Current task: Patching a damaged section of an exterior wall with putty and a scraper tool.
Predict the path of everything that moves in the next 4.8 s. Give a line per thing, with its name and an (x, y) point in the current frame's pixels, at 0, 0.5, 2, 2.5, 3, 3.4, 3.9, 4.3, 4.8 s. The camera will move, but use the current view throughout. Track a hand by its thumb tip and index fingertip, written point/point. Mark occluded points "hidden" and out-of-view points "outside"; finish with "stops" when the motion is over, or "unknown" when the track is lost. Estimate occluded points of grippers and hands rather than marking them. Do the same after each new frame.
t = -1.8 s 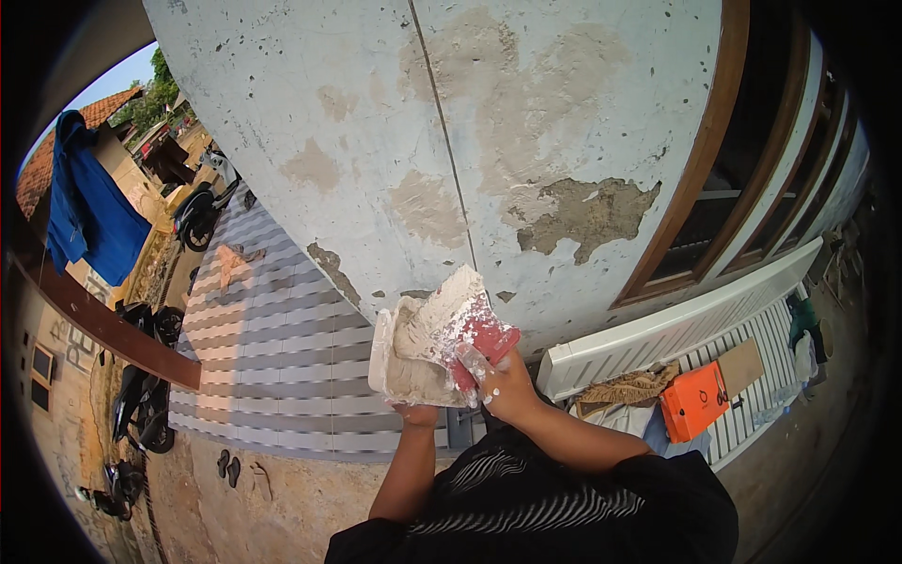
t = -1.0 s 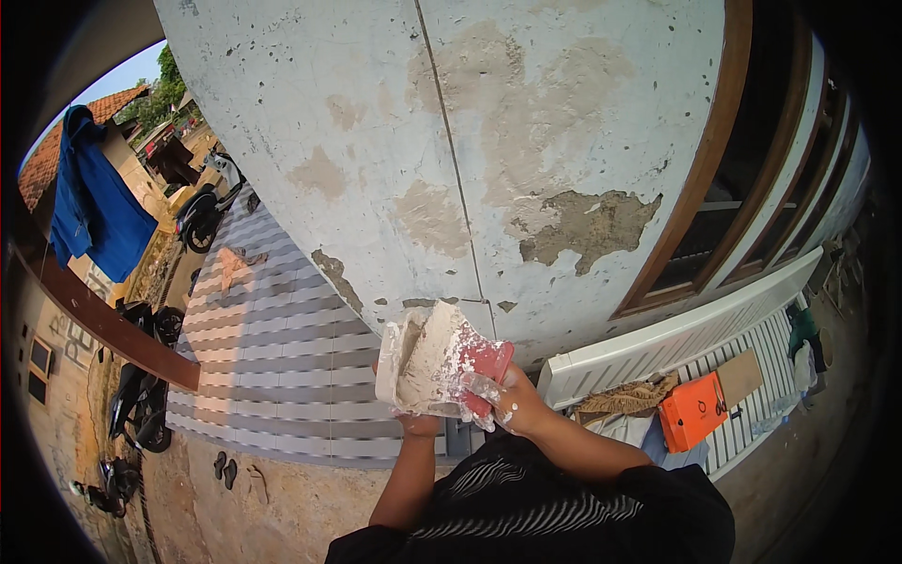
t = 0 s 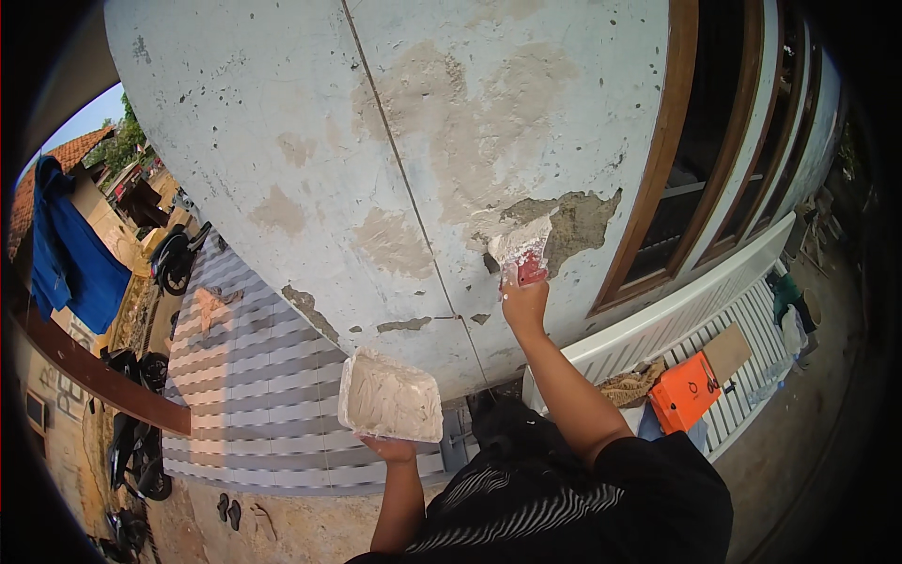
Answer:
red putty scraper: (523, 251) (469, 246) (494, 248) (530, 241) (537, 246) (486, 247) (525, 245) (493, 232) (474, 261)
right hand: (508, 268)/(507, 276) (459, 266)/(472, 260) (483, 252)/(478, 254) (522, 250)/(522, 246) (527, 268)/(545, 248) (481, 276)/(494, 247) (518, 274)/(538, 245) (484, 261)/(505, 230) (474, 293)/(487, 263)

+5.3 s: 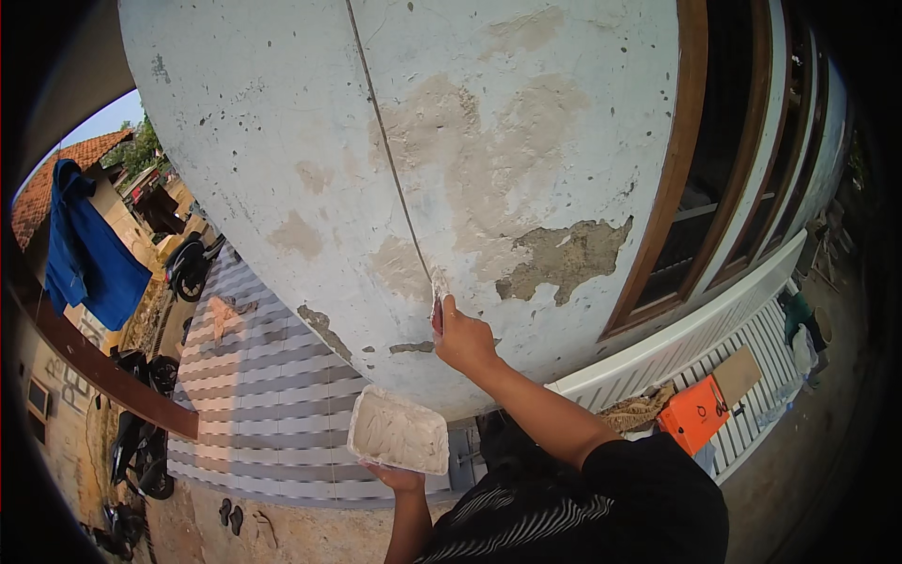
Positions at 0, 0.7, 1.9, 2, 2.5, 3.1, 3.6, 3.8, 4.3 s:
red putty scraper: (438, 299) (477, 298) (498, 295) (502, 289) (470, 337) (521, 282) (520, 260) (521, 241) (578, 214)
right hand: (444, 328)/(455, 302) (471, 326)/(489, 297) (487, 330)/(499, 303) (493, 319)/(507, 293) (477, 362)/(474, 334) (526, 291)/(525, 282) (547, 255)/(543, 260) (547, 234)/(550, 240) (604, 214)/(607, 222)

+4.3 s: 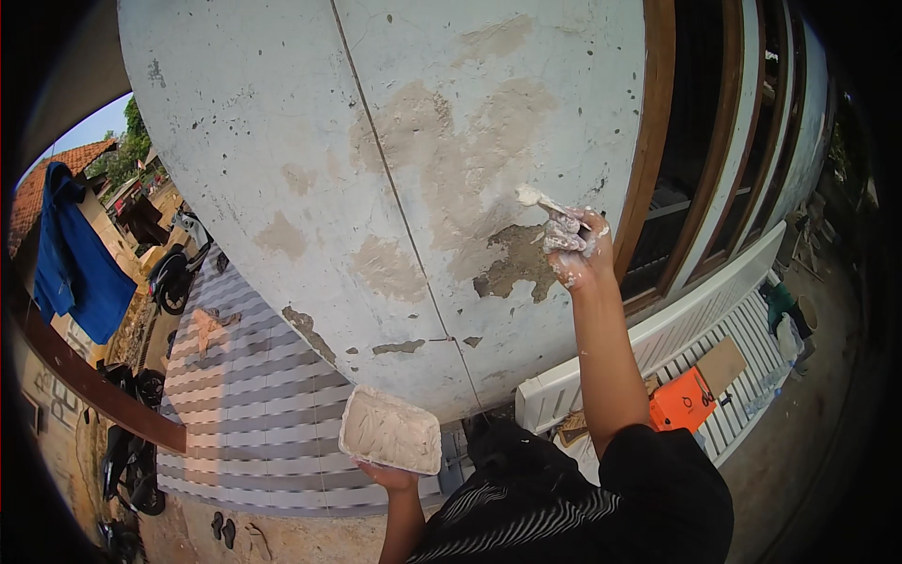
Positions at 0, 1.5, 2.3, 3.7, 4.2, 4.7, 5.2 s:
red putty scraper: (552, 209) (482, 258) (468, 269) (438, 291) (479, 231) (516, 312) (509, 296)
right hand: (577, 208)/(581, 215) (476, 291)/(487, 272) (462, 298)/(468, 283) (445, 321)/(441, 303) (474, 264)/(478, 244) (518, 337)/(520, 325) (503, 324)/(509, 315)

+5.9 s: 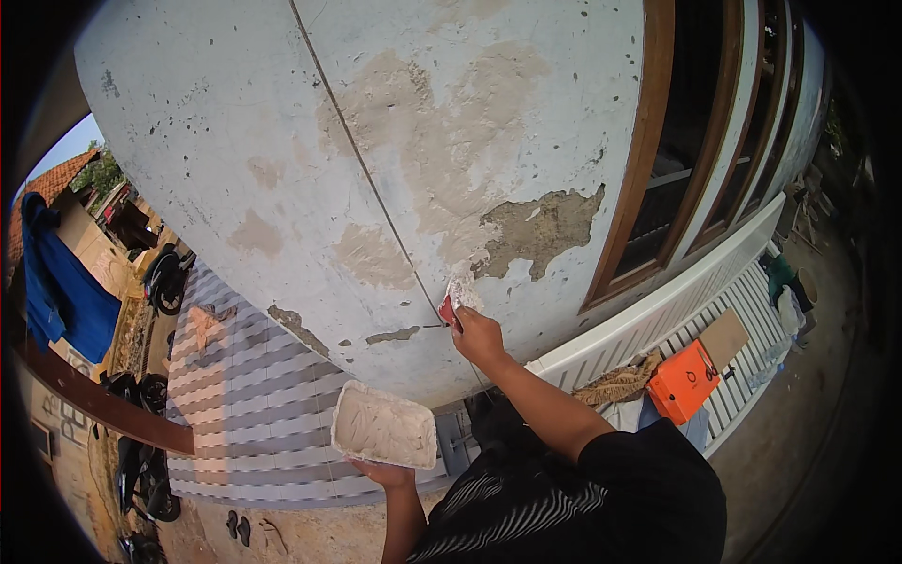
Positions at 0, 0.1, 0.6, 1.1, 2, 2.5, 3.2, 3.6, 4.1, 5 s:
red putty scraper: (457, 296) (449, 316) (514, 293) (470, 351) (434, 389) (434, 398) (443, 405) (421, 328) (423, 327) (439, 325)
plastic tub of putty: (383, 426) (383, 425) (380, 423) (377, 420) (405, 431) (397, 445) (386, 462) (367, 472) (366, 468) (385, 450)
right hand: (455, 326)/(459, 317) (453, 341)/(454, 331) (529, 302)/(523, 300) (487, 368)/(478, 344) (444, 408)/(442, 393) (445, 410)/(440, 395) (457, 406)/(453, 404) (429, 326)/(425, 324) (432, 325)/(428, 325) (448, 324)/(445, 320)

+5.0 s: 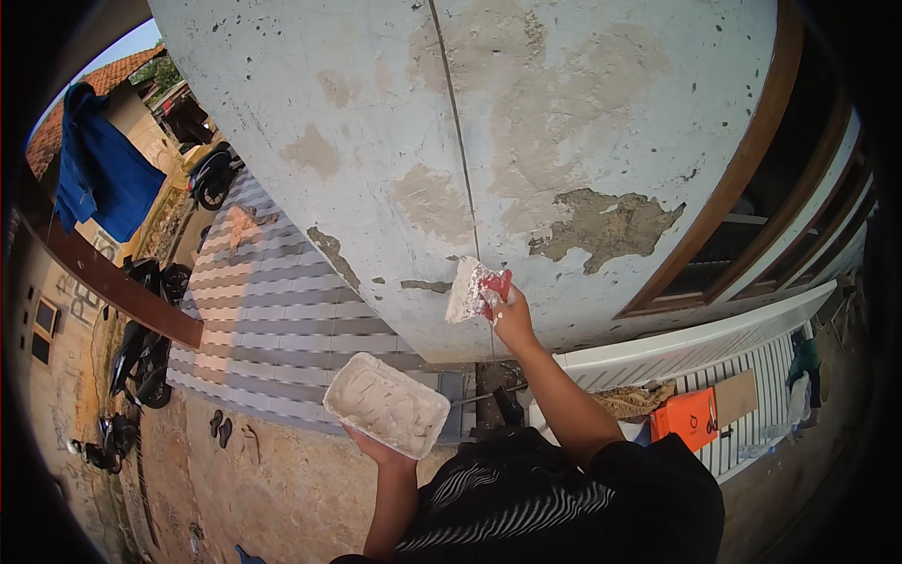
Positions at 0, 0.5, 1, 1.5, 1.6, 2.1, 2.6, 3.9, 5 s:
red putty scraper: (476, 290) (516, 292) (523, 288) (527, 319) (531, 312) (527, 290) (530, 280) stops
plastic tub of putty: (386, 405) (399, 402) (379, 405) (357, 394) (369, 387) (399, 384) (400, 332) hidden (389, 336)
left hand: (338, 413)/(362, 376) (350, 410)/(371, 375) (329, 408)/(355, 374) (308, 391)/(336, 360) (317, 385)/(346, 353) (345, 386)/(373, 349) (344, 323)/(380, 291) unknown
right hand: (486, 293)/(484, 288) (522, 304)/(526, 283) (527, 302)/(532, 280) (531, 337)/(542, 309) (535, 329)/(545, 303) (531, 302)/(538, 289) (530, 293)/(540, 280) (531, 297)/(538, 286) (537, 299)/(544, 289)

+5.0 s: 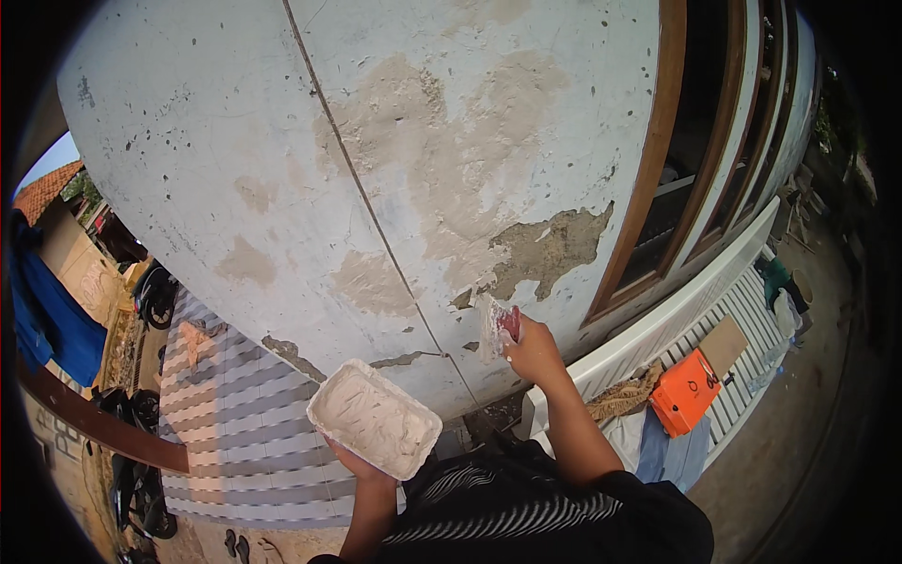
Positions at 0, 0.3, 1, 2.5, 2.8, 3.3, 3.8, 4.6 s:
red putty scraper: (496, 326) (494, 329) (479, 335) (492, 335) (496, 333) (479, 349) (467, 345) (464, 347)
right hand: (503, 339)/(506, 327) (497, 341)/(503, 329) (487, 346)/(487, 338) (498, 341)/(496, 341) (502, 339)/(503, 345) (485, 353)/(488, 352) (474, 351)/(479, 349) (469, 352)/(473, 348)

